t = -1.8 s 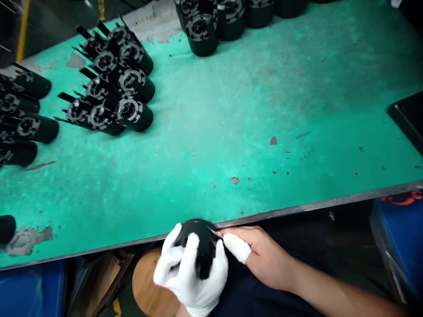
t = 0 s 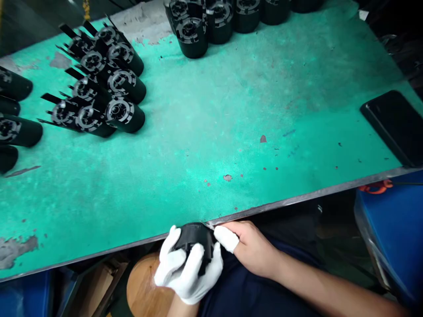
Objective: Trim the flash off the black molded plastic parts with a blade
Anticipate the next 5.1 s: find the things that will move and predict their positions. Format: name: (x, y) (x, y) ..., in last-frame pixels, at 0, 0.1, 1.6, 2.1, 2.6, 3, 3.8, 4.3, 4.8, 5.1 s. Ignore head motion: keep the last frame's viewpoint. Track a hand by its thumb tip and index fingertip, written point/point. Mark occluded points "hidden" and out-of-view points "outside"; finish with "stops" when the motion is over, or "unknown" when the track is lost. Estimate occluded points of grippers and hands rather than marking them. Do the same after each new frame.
black molded plastic part: (194, 247) (194, 247) (16, 141) (70, 128) stops
trimming blade: (211, 227) (213, 231) hidden (256, 55) (170, 114) (259, 171) (234, 199) (233, 179) (233, 201) (237, 198)
black molded plastic part: (192, 37) (192, 37) (192, 37) (192, 37) (184, 116) (212, 188) (213, 199) (212, 198) (211, 182) (213, 179)
left hand: (209, 239)/(203, 251) (208, 242)/(204, 252) outside unknown

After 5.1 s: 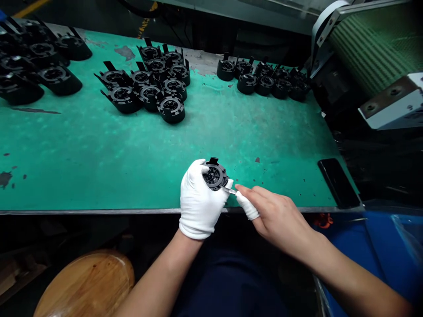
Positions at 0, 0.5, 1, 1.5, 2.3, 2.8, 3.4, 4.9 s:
trimming blade: (232, 191) (259, 167) (222, 175) (243, 132) (209, 178) (208, 179) (220, 171) (220, 176)
black molded plastic part: (214, 176) (213, 174) (190, 179) (191, 180) (194, 180) (195, 180) (199, 183) (202, 185)
left hand: (229, 183)/(207, 165) (222, 182)/(207, 159) (202, 191)/(178, 155) (200, 189)/(182, 155) (212, 188)/(189, 157) (213, 188)/(188, 158) (215, 198)/(201, 158) (221, 197)/(195, 163)
right hand: (254, 206)/(238, 187) (269, 179)/(259, 168) (237, 182)/(224, 173) (247, 142)/(240, 138) (223, 181)/(213, 175) (232, 184)/(216, 177) (235, 184)/(222, 176) (234, 186)/(224, 183)

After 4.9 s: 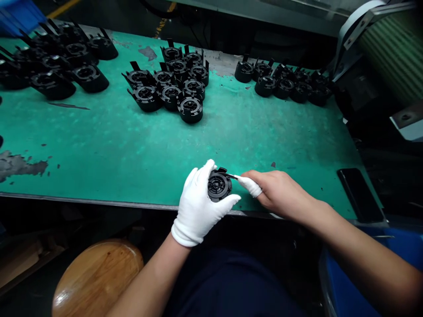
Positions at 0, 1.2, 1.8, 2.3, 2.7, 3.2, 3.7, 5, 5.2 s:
trimming blade: (235, 177) (232, 186) (232, 185) (232, 185) (233, 189) (233, 178) (236, 183) (241, 179) (242, 182)
right hand: (250, 188)/(239, 184) (255, 196)/(245, 196) (257, 194)/(245, 195) (259, 195)/(246, 195) (255, 197)/(251, 200) (246, 180)/(240, 178) (252, 188)/(247, 189) (260, 187)/(246, 180) (258, 194)/(245, 187)

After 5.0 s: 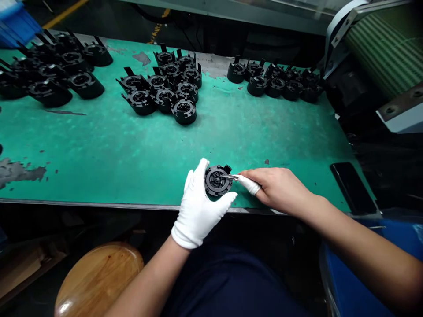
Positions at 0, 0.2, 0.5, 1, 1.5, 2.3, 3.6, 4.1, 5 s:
trimming blade: (235, 177) (236, 181) (238, 184) (231, 180) (240, 181) (238, 190) (233, 186) (231, 179) (241, 195)
black molded plastic part: (217, 180) (218, 180) (218, 182) (216, 181) (218, 183) (217, 184) (219, 188) (220, 187) (223, 187)
left hand: (233, 193)/(205, 160) (233, 192)/(210, 164) (234, 191)/(210, 165) (230, 193)/(206, 171) (232, 204)/(203, 168) (232, 198)/(213, 168) (235, 200)/(215, 176) (234, 200)/(215, 177) (241, 196)/(219, 183)
right hand: (253, 185)/(240, 178) (252, 191)/(240, 185) (255, 196)/(241, 187) (241, 195)/(230, 192) (254, 189)/(239, 181) (257, 206)/(239, 192) (252, 194)/(240, 182) (249, 188)/(237, 178) (258, 204)/(248, 194)

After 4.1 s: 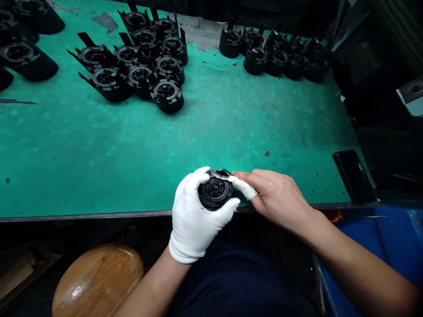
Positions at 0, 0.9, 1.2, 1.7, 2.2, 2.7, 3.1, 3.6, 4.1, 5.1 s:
trimming blade: (227, 178) (239, 194) (247, 187) (235, 193) (240, 185) (233, 205) (234, 206) (233, 203) (249, 181) (222, 183)
black molded plastic part: (215, 189) (219, 190) (219, 193) (209, 189) (213, 193) (215, 195) (217, 197) (218, 195) (200, 187) (201, 186)
left hand: (232, 202)/(209, 178) (240, 199)/(214, 186) (237, 202)/(214, 182) (221, 209)/(216, 169) (229, 212)/(216, 173) unknown
right hand: (248, 187)/(234, 176) (259, 205)/(247, 193) (263, 199)/(249, 189) (253, 196)/(241, 190) (259, 195)/(244, 189) (262, 221)/(236, 206) (262, 218)/(237, 205) (261, 216)/(235, 204) (268, 197)/(250, 187) (244, 188)/(227, 179)

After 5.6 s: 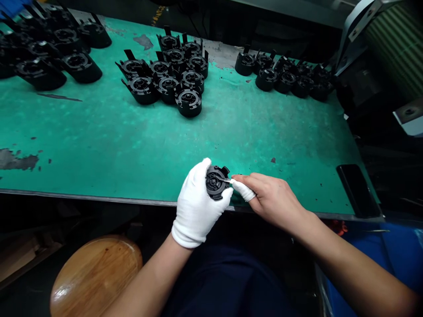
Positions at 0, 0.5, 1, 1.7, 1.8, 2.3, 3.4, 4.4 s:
trimming blade: (227, 181) (227, 175) (234, 177) (231, 193) (234, 188) (228, 190) (215, 222) (232, 182)
black molded plastic part: (215, 181) (217, 183) (218, 185) (215, 185) (216, 184) (217, 185) (207, 185) (200, 181)
left hand: (226, 188)/(208, 161) (229, 187)/(209, 165) (229, 190)/(211, 164) (223, 196)/(222, 165) (222, 197)/(222, 164) (222, 198)/(225, 166) (226, 196)/(191, 166) (218, 194)/(185, 157)
right hand: (245, 189)/(232, 179) (244, 184)/(233, 174) (249, 188)/(238, 180) (256, 201)/(233, 192) (255, 199)/(233, 191) (254, 199)/(233, 191) (216, 232)/(209, 241) (244, 189)/(233, 183)

